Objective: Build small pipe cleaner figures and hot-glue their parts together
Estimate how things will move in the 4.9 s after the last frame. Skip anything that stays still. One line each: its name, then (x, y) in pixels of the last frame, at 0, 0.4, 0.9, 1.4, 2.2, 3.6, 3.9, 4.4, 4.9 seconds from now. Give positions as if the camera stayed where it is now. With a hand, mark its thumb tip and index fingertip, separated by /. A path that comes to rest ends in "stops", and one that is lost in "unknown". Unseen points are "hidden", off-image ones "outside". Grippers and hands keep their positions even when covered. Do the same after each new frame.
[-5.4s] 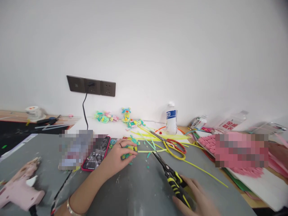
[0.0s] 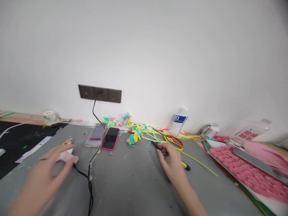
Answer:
short green pipe cleaner piece: (136, 161) (136, 154) (135, 147) (135, 140) (136, 140) (139, 147) (140, 145) (140, 148) (139, 142)
left hand: (73, 157)/(75, 148) (127, 145)/(129, 141) (129, 139)/(130, 138) (132, 141)/(134, 142) (133, 139)/(133, 141) (140, 146)/(138, 150) (139, 142)/(138, 147) (140, 146)/(138, 151) (138, 139)/(137, 141)
right hand: (159, 150)/(158, 147) (135, 146)/(135, 148) (135, 149)/(134, 151) (136, 140)/(135, 141) (138, 140)/(137, 142) (140, 144)/(141, 147) (141, 144)/(142, 145) (141, 145)/(142, 148) (140, 141)/(142, 143)

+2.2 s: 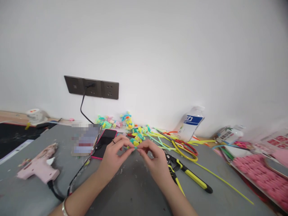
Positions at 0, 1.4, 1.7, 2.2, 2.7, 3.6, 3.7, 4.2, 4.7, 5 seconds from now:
short green pipe cleaner piece: (135, 148) (140, 160) (140, 157) (140, 163) (139, 152) (138, 151) (138, 152) (138, 155) (140, 156) (141, 157)
left hand: (132, 146)/(132, 149) (140, 160)/(138, 165) (140, 154)/(138, 160) (141, 161)/(138, 167) (138, 149)/(136, 150) (134, 151)/(136, 156) (133, 152)/(137, 156) (134, 154)/(136, 162) (137, 155)/(139, 158) (139, 156)/(140, 156)
right hand: (139, 149)/(138, 150) (141, 158)/(142, 160) (142, 156)/(143, 158) (142, 159)/(144, 162) (141, 151)/(144, 154) (140, 151)/(141, 155) (140, 151)/(142, 155) (139, 153)/(141, 156) (142, 155)/(144, 157) (142, 158)/(144, 160)

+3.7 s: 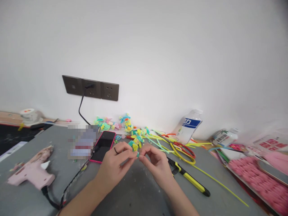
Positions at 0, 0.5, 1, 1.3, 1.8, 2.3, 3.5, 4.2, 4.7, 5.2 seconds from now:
short green pipe cleaner piece: (138, 155) (138, 158) (140, 160) (141, 161) (141, 160) (144, 167) (139, 183) stops
short green pipe cleaner piece: hidden hidden hidden hidden hidden hidden (153, 153) (141, 154) (138, 156) (140, 156)
left hand: (133, 155)/(136, 160) (134, 158)/(135, 165) (137, 159)/(139, 162) (139, 159)/(140, 160) (139, 160)/(140, 159) (142, 166)/(143, 167) (136, 180)/(139, 178) (136, 161)/(137, 159) (135, 155)/(137, 158) (139, 158)/(139, 158)
right hand: (140, 154)/(141, 158) (139, 157)/(141, 160) (142, 159)/(143, 160) (142, 162)/(144, 163) (142, 160)/(144, 162) (143, 168)/(146, 170) (156, 154)/(151, 152) (144, 152)/(142, 157) (140, 157)/(141, 155) (143, 152)/(143, 155)

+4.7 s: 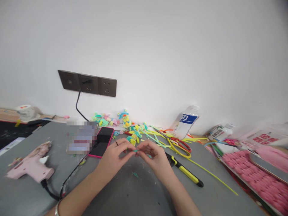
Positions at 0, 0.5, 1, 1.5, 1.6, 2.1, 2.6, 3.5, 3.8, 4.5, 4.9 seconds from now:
short green pipe cleaner piece: (135, 151) (137, 150) (137, 155) (136, 152) (137, 152) (137, 150) (137, 151) (136, 152) (136, 151) (138, 158) (138, 158)
left hand: (133, 150)/(135, 152) (136, 152)/(137, 152) (139, 154)/(133, 158) (138, 153)/(135, 158) (138, 153)/(135, 158) (137, 152)/(134, 157) (136, 153)/(133, 158) (137, 154)/(133, 160) (137, 152)/(134, 158) (140, 159)/(138, 166) (139, 159)/(139, 165)
right hand: (137, 151)/(138, 150) (140, 147)/(140, 150) (138, 151)/(136, 152) (138, 151)/(138, 153) (139, 150)/(138, 152) (140, 149)/(138, 151) (140, 149)/(138, 151) (141, 150)/(139, 154) (140, 150)/(139, 154) (138, 158)/(139, 158) (138, 157)/(139, 159)

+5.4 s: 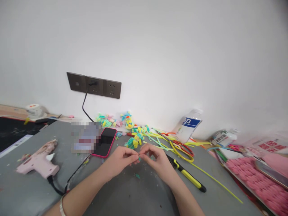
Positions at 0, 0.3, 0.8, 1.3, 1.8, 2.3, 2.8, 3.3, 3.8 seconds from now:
short green pipe cleaner piece: (139, 158) (142, 152) (139, 152) (139, 152) (138, 150) (127, 133) (123, 130) (116, 126) (124, 131)
small red tube: (130, 134) (130, 134) (130, 134) (130, 134) (130, 134) (131, 134) (132, 134) (134, 134) (142, 142)
left hand: (140, 156)/(141, 163) (139, 156)/(140, 155) (135, 151)/(137, 155) (135, 150)/(136, 156) (135, 150)/(137, 154) (127, 134)/(126, 139) (123, 132)/(122, 135) (117, 127)/(116, 130) (124, 132)/(122, 138)
right hand: (140, 153)/(141, 157) (144, 148)/(144, 152) (141, 148)/(141, 153) (140, 148)/(140, 153) (140, 148)/(141, 153) (133, 132)/(132, 136) (126, 132)/(127, 133) (138, 126)/(136, 128) (145, 138)/(142, 145)

